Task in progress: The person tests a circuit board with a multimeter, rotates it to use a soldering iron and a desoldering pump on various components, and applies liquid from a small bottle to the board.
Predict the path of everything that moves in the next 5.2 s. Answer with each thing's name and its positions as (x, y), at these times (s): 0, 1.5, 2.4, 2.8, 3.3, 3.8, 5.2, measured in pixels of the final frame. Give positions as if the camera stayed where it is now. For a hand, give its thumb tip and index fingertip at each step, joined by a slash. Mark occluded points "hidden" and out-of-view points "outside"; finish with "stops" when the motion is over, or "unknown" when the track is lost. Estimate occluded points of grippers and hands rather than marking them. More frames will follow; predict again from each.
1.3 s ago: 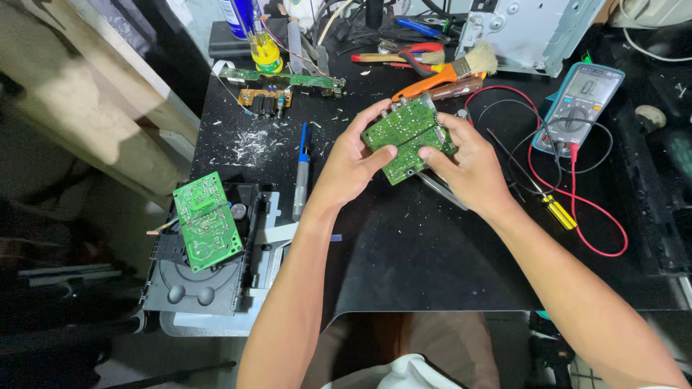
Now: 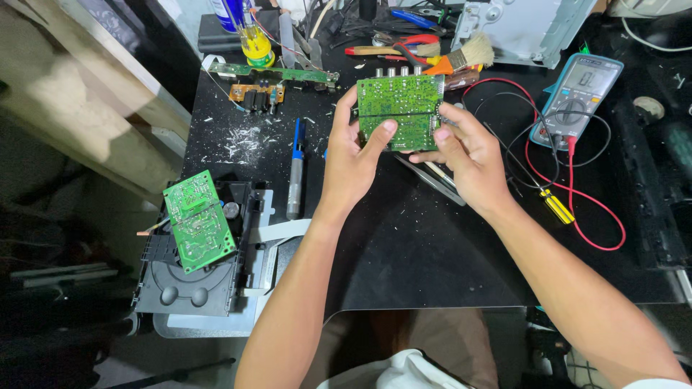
green circuit board with metal jacks: (399, 112) (405, 95) (420, 95) (421, 93) (420, 95) (417, 97) (411, 119)
left hand: (392, 124)/(367, 84) (375, 123)/(392, 107) (431, 154)/(427, 106) (430, 159)/(432, 111) (427, 158)/(430, 108) (428, 154)/(428, 110) (391, 129)/(380, 95)
right hand: (441, 131)/(431, 106) (407, 158)/(409, 131) (429, 143)/(442, 101) (430, 142)/(443, 102) (428, 143)/(439, 104) (429, 144)/(437, 106) (447, 133)/(444, 106)

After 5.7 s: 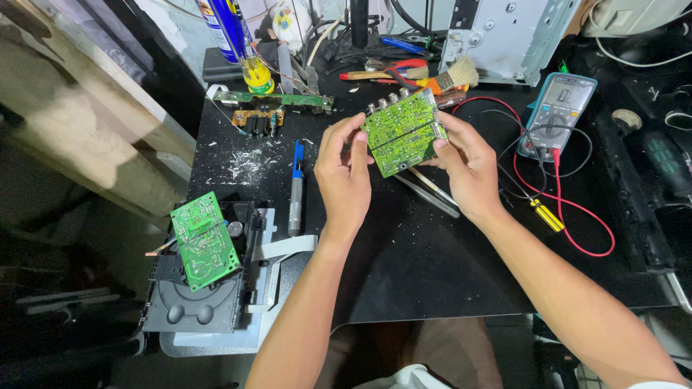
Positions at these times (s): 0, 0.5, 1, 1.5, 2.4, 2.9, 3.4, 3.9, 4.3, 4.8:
green circuit board with metal jacks: (402, 132) (405, 129) (403, 131) (407, 126) (413, 121) (406, 122) (403, 128) (403, 126) (401, 128) (404, 136)
left hand: (363, 132)/(364, 115) (365, 132)/(363, 114) (365, 131)/(362, 118) (385, 142)/(367, 105) (392, 151)/(373, 111) (385, 151)/(400, 140) (385, 156)/(404, 145) (390, 155)/(393, 133) (398, 157)/(387, 135) (399, 161)/(405, 133)
right hand: (437, 142)/(434, 113) (440, 137)/(437, 109) (438, 141)/(437, 112) (444, 136)/(442, 107) (452, 136)/(447, 103) (421, 164)/(422, 121) (418, 169)/(416, 128) (418, 169)/(427, 125) (413, 170)/(421, 130) (413, 166)/(423, 129)

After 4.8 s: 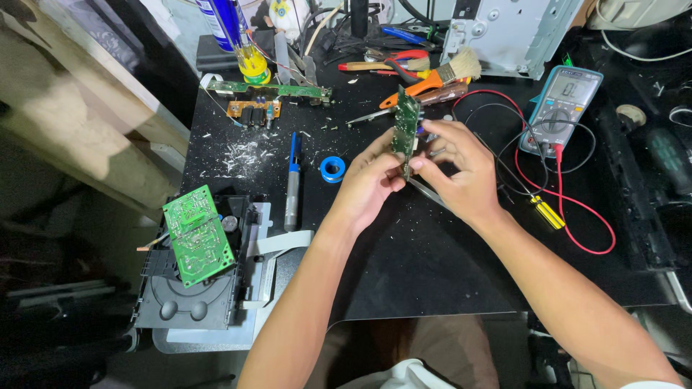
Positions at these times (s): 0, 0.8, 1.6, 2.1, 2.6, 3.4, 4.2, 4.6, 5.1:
green circuit board with metal jacks: (407, 130) (401, 140) (408, 138) (395, 152) (384, 168) (372, 177) stops
small clear bottle: (446, 126) (446, 126) (446, 126) (446, 126) (446, 126) (441, 139) hidden hidden hidden
left hand: (400, 156)/(406, 126) (385, 157)/(405, 150) (395, 157)/(381, 108) (384, 153)/(374, 120) (373, 164)/(365, 140) (383, 143)/(377, 126) outside outside outside
right hand: (415, 161)/(426, 123) (411, 158)/(421, 118) (451, 126)/(424, 126) (430, 140)/(410, 138) (411, 163)/(403, 151) (429, 136)/(433, 112) outside outside outside

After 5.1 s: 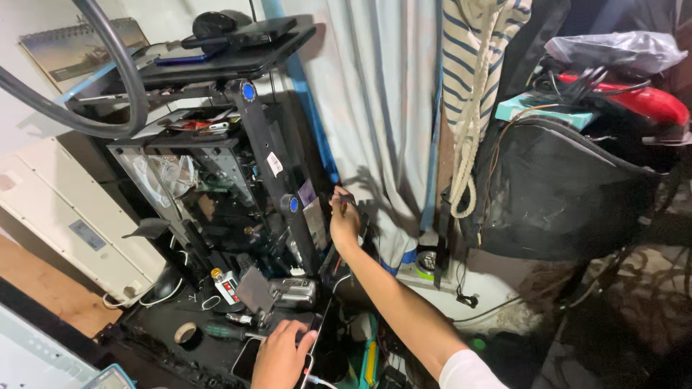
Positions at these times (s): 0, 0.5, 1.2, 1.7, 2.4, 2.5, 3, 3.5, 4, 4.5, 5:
blue-handled soldering iron: hidden (193, 282) outside outside outside outside outside outside outside outside outside
left hand: (313, 333)/(304, 329) outside outside outside outside outside outside outside outside outside outside
right hand: (336, 198)/(336, 192) (217, 291)/(213, 278) outside outside outside outside outside outside outside outside outside

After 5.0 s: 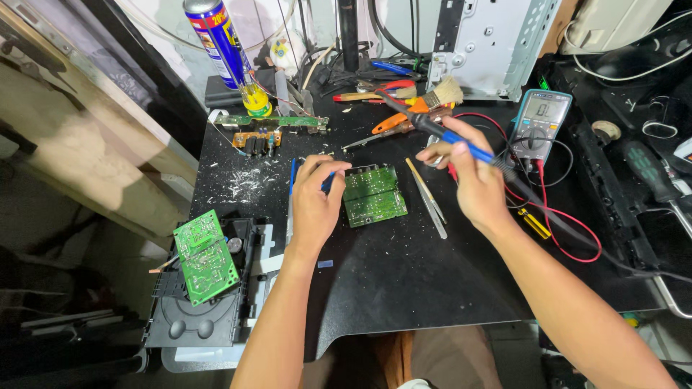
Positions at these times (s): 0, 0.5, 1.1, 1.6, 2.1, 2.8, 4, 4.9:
blue-handled soldering iron: (435, 129) (457, 139) (451, 154) (448, 161) stops
blue solder wire spool: (328, 182) (332, 181) (334, 182) (338, 185) stops
left hand: (343, 174)/(345, 165) (343, 176)/(346, 169) (349, 178)/(349, 173) (353, 181)/(354, 175) stops
right hand: (459, 144)/(447, 125) (485, 128)/(463, 133) (469, 145)/(457, 147) (458, 151)/(459, 153) (457, 153)/(459, 155) (458, 153)/(459, 155) (458, 155)/(458, 158) (462, 154)/(464, 153)

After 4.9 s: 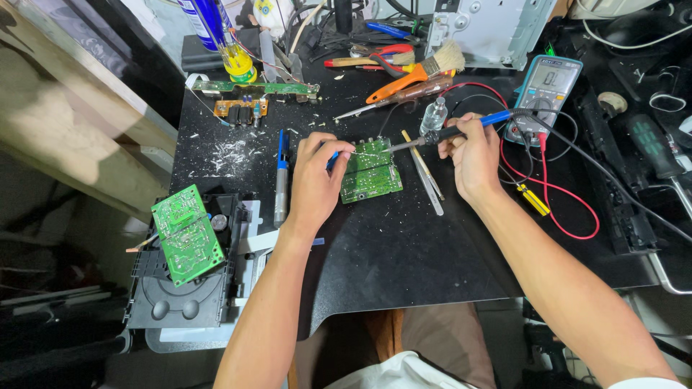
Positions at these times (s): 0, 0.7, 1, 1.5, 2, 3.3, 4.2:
blue solder wire spool: (333, 160) (333, 161) (333, 160) (333, 161) (332, 161) (302, 163) (302, 163)
blue and silver desoldering pump: (281, 177) (281, 177) (281, 177) (281, 177) (281, 177) (271, 146) (237, 106)
left hand: (349, 155)/(350, 148) (350, 155)/(352, 149) (349, 155)/(351, 149) (350, 155)/(352, 149) (349, 154)/(351, 148) (297, 154)/(299, 136) (244, 106)/(239, 83)

